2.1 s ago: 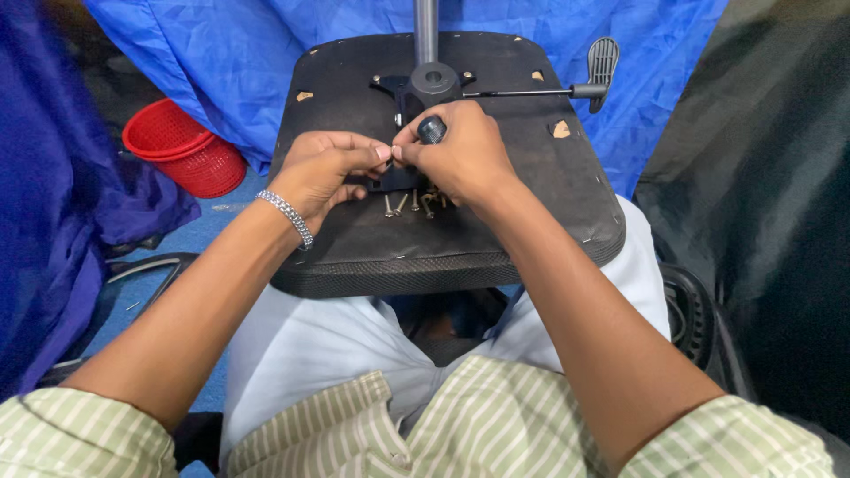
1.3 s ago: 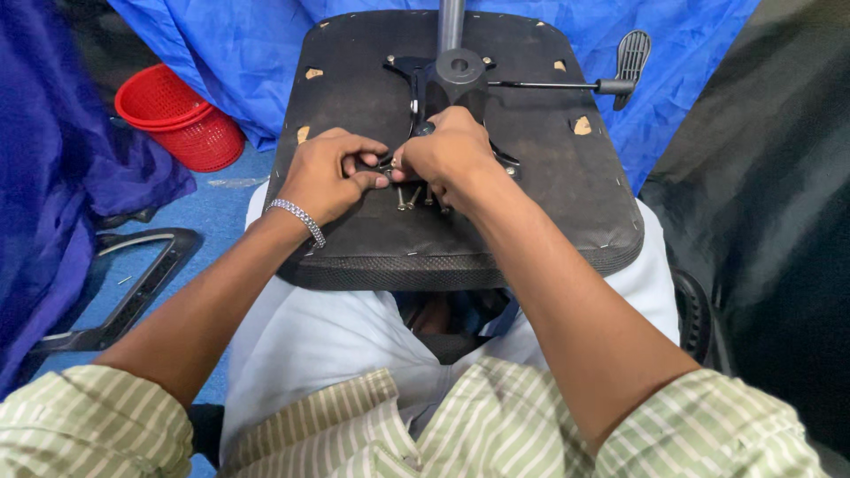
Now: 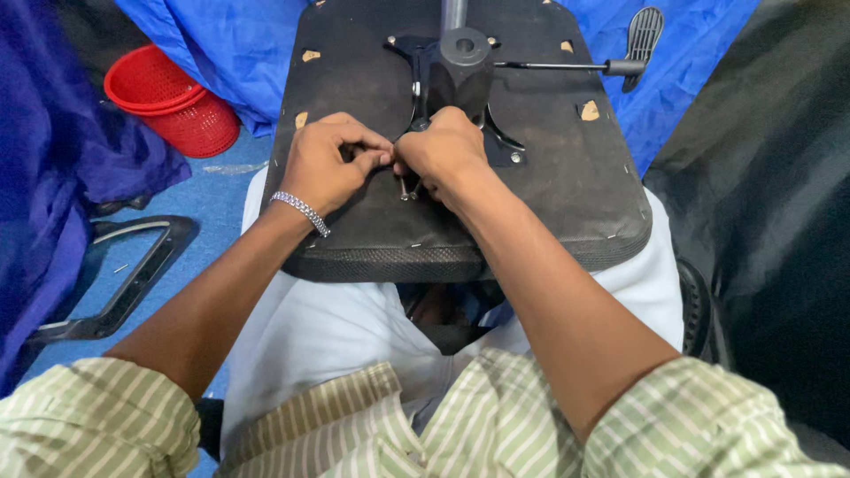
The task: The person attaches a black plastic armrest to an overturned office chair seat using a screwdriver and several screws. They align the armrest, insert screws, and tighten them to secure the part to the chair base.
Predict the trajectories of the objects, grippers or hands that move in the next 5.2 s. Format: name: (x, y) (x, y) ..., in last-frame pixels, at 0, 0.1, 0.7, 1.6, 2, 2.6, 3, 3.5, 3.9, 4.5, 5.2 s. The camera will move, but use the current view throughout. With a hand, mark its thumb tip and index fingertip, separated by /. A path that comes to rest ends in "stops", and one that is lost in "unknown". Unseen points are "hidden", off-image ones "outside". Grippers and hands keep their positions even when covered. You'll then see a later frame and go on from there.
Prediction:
black-handled screwdriver: (420, 126) (461, 226) (402, 87) (393, 89) (387, 79) (383, 68) (381, 60) (367, 52) (352, 19) (363, 38) (373, 54)
small metal screw: hidden hidden (392, 160) (386, 166) (391, 166) (389, 169) (388, 171) (393, 177) (390, 176) (390, 178) (391, 183)
left hand: (381, 159)/(383, 149) (381, 163)/(382, 151) (387, 172)/(389, 157) (381, 172)/(383, 159) (385, 173)/(385, 164) (381, 175)/(379, 174) (383, 182)/(387, 168) (382, 182)/(379, 169) (377, 179)/(383, 168) (377, 180)/(381, 169) (380, 193)/(381, 178)
right hand: (399, 156)/(409, 169) (385, 125)/(396, 152) outside/(397, 12) outside/(380, 18) outside/(374, 12) outside (337, 42)/outside (329, 67)/outside (335, 39)/outside (340, 64)/outside (332, 71)/outside

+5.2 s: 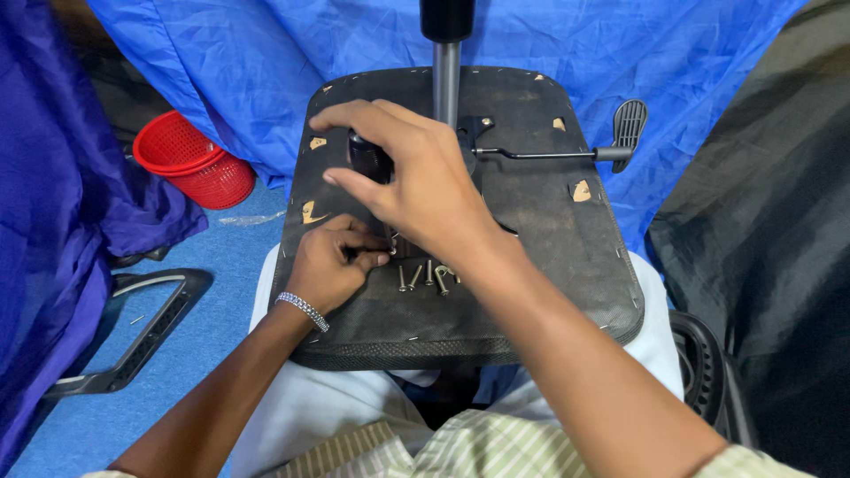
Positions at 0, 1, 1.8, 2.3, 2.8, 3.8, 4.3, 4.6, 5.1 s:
black-handled screwdriver: (373, 165) (360, 150) (390, 169) (387, 171) (384, 173) (364, 166) (535, 211) (528, 261) (524, 239)
left hand: (383, 259)/(383, 245) (380, 257)/(382, 245) (383, 257)/(384, 241) (379, 255)/(381, 243) (379, 257)/(383, 241) (379, 253)/(378, 240) (380, 252)/(382, 244) (383, 264)/(391, 227) (380, 260)/(384, 231)
right hand: (335, 180)/(327, 121) (341, 165)/(324, 89) (340, 149)/(368, 115) (325, 160)/(348, 105) (342, 161)/(372, 120) (324, 179)/(332, 113) (496, 128)/(502, 118) (485, 184)/(491, 184) (513, 250)/(535, 220)

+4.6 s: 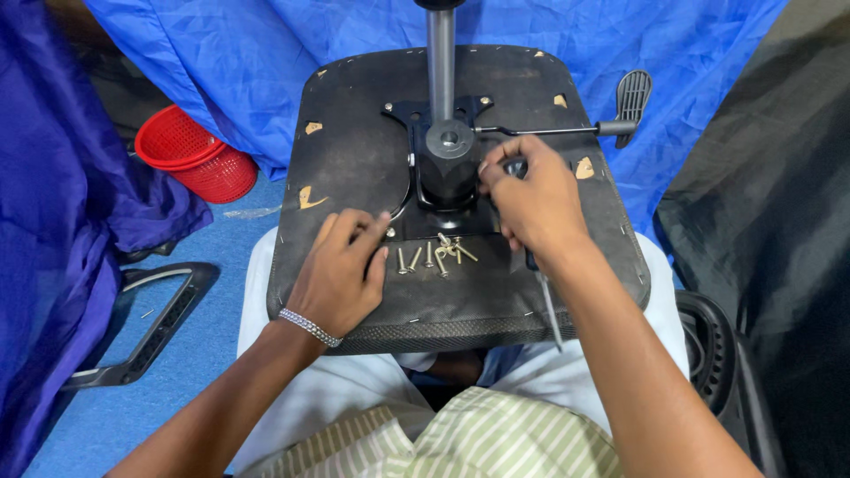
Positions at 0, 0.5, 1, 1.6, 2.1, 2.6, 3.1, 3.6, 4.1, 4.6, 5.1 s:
black-handled screwdriver: (530, 246) (526, 224) (469, 225) (425, 255) (407, 216) (409, 278) (404, 265) (426, 273) (517, 268) (538, 305) (541, 306)
left hand: (383, 253)/(389, 216) (380, 250)/(383, 220) (459, 279)/(468, 292) (395, 266)/(384, 225) (407, 304)/(369, 215) (405, 301)/(363, 215) (405, 298)/(366, 213) (405, 287)/(386, 225) (456, 212)/(515, 268) (475, 277)/(480, 258) (452, 284)/(453, 240)
right hand: (483, 168)/(490, 167) (515, 236)/(537, 204) (415, 132)/(424, 149) (439, 278)/(430, 328) (424, 284)/(415, 312) (410, 286)/(413, 311) (415, 292)/(414, 329) (465, 268)/(454, 257) (598, 238)/(583, 230) (532, 270)/(510, 280) (504, 288)/(508, 291)

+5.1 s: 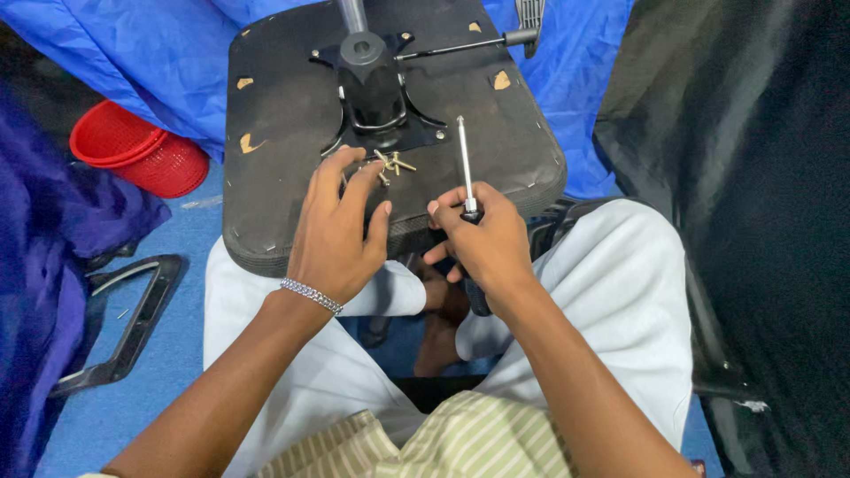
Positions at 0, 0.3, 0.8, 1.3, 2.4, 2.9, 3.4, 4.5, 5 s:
black-handled screwdriver: (471, 216) (504, 230) (587, 259) (641, 290) (648, 241) (653, 183) (643, 132) (690, 223) (683, 229)
black plastic armrest: (564, 219) (564, 219) (564, 219) (564, 219) (564, 219) (564, 219) (832, 23) outside hidden
left hand: (384, 208)/(376, 165) (443, 231)/(457, 196) (540, 256)/(560, 231) (594, 286)/(611, 266) (598, 236)/(606, 228) (612, 185)/(593, 175) (596, 145)/(580, 139) (617, 135)/(604, 155) (655, 149)/(668, 188)
right hand: (434, 204)/(441, 209) (471, 222)/(468, 222) (556, 240)/(552, 241) (608, 280)/(600, 281) (618, 237)/(616, 239) (630, 180)/(629, 169) (613, 132)/(611, 109) (672, 167)/(671, 190) (684, 175)/(655, 180)

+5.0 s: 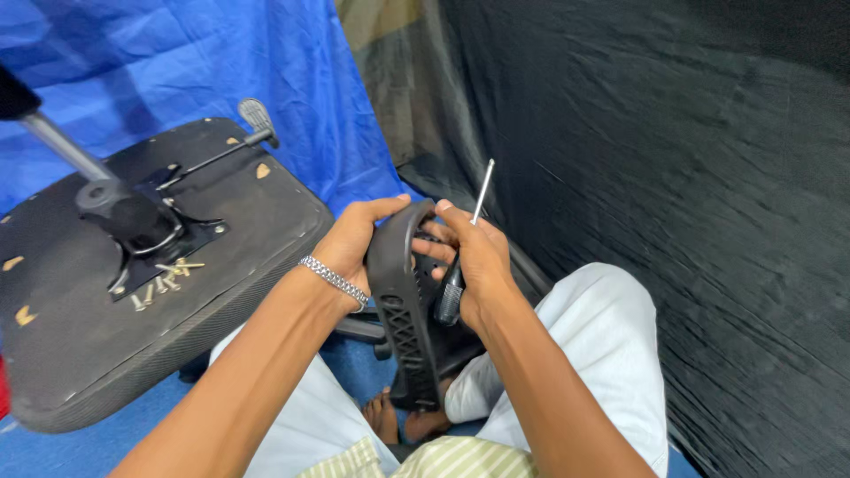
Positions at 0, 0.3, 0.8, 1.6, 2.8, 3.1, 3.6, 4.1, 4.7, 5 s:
black-handled screwdriver: (466, 243) (479, 258) (430, 233) (279, 319) outside outside (81, 337) (161, 375) (220, 364) (194, 335)
black plastic armrest: (409, 292) (404, 287) (359, 320) (113, 454) outside outside outside (49, 432) (121, 403) (126, 363)
black office chair seat with mechanism: (146, 259) (146, 259) (146, 259) (146, 259) (146, 259) (146, 259) (146, 259) outside (89, 262) (76, 255)
left hand: (406, 197)/(431, 219) (411, 159)/(420, 193) (366, 181)/(397, 206) (191, 269)/(219, 323) outside outside outside/(36, 417) (29, 373)/(57, 374) (85, 338)/(103, 335) (88, 324)/(103, 317)
right hand: (443, 207)/(437, 215) (456, 222)/(456, 225) (404, 188)/(383, 230) (209, 261)/(215, 340) outside outside (30, 369)/(51, 350) (152, 408)/(122, 349) (222, 369)/(218, 349) (164, 346)/(182, 330)

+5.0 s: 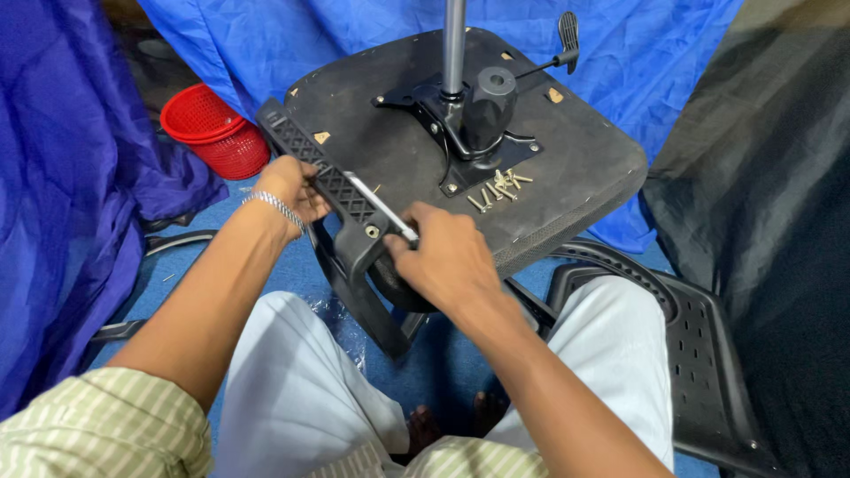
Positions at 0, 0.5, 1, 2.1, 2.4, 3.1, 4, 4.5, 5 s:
black-handled screwdriver: (416, 242) (384, 235) (398, 233) (424, 254) (466, 254) (479, 258) (449, 255) (452, 246) (473, 243)
black plastic armrest: (339, 226) (331, 199) (332, 205) (419, 263) (434, 270) (434, 265) (419, 262) (415, 260) (427, 266)
left hand: (312, 168)/(323, 167) (307, 150)/(305, 151) (314, 151)/(320, 168) (414, 258)/(420, 244) (430, 257)/(421, 295) (328, 299)/(340, 223) (301, 270)/(312, 216) (301, 269)/(302, 213) (324, 302)/(324, 232)
right hand: (392, 240)/(405, 229) (367, 236)/(384, 201) (388, 232)/(401, 208) (414, 253)/(409, 227) (444, 257)/(444, 224) (447, 261)/(456, 233) (423, 254)/(437, 230) (424, 252)/(434, 225) (445, 260)/(449, 231)

